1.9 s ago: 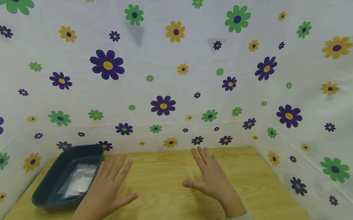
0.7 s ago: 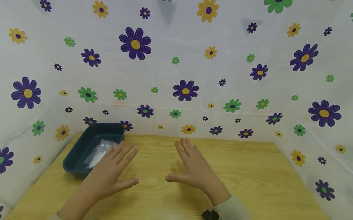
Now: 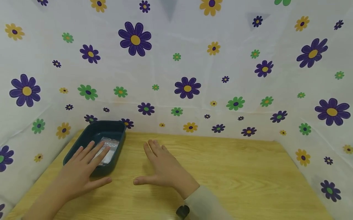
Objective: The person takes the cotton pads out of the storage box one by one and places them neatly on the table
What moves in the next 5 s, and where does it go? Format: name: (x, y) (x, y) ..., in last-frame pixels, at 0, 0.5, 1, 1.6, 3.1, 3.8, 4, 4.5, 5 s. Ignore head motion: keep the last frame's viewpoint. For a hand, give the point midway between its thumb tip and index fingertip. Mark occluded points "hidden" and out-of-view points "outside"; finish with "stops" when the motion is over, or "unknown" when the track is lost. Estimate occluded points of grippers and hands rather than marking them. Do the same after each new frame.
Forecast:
dark teal plastic storage box: (99, 145) (99, 145) (103, 147) (105, 149) (115, 150) (125, 150) (128, 150) (137, 151) (143, 151)
left hand: (110, 160) (95, 158) (90, 154) (92, 156) (101, 154) (111, 155) (114, 155) unknown
right hand: (137, 158) (117, 161) (114, 158) (117, 153) (121, 151) (131, 152) (134, 152) (141, 153) unknown

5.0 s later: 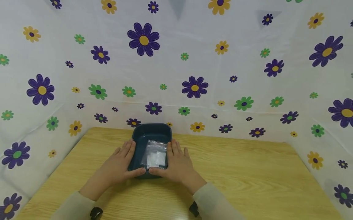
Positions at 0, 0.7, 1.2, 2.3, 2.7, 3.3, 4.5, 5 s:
dark teal plastic storage box: (150, 150) (159, 150) (166, 150) (172, 150) stops
cotton pad in clear zip bag: hidden hidden hidden hidden hidden (173, 158) (190, 149) (198, 152)

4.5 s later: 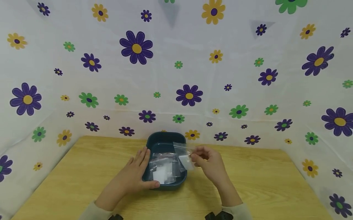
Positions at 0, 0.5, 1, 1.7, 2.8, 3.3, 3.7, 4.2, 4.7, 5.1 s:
cotton pad in clear zip bag: (185, 158) (194, 161) (199, 158) (201, 159) (201, 165) (197, 168) stops
right hand: (185, 150) (192, 147) (195, 146) (198, 146) (198, 151) (195, 155) (195, 156) (195, 157) stops

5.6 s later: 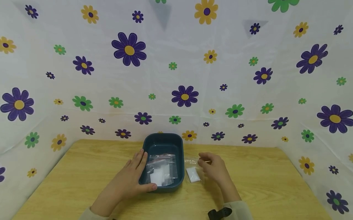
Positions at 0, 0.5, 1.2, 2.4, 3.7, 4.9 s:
right hand: (192, 155) (188, 151) (183, 148) (163, 151) (159, 147) (150, 162)

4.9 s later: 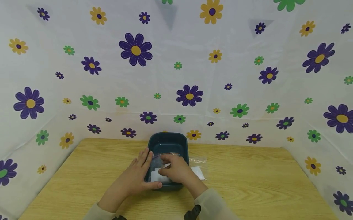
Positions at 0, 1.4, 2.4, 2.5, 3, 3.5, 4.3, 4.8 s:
cotton pad in red-striped zip bag: (164, 166) (180, 159) (205, 152) (206, 152) (210, 152) (213, 153) (216, 157) (217, 160)
right hand: (155, 160) (181, 151) (203, 144) (204, 144) (209, 144) (211, 144) (214, 147) (214, 149)

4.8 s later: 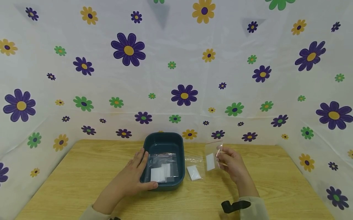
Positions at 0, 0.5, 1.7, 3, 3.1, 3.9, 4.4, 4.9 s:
cotton pad in red-striped zip bag: (213, 159) (213, 162) (212, 167) (208, 169) (207, 169) (203, 169) stops
right hand: (210, 148) (210, 151) (213, 158) (211, 160) (212, 161) (189, 149) (175, 147) (166, 148)

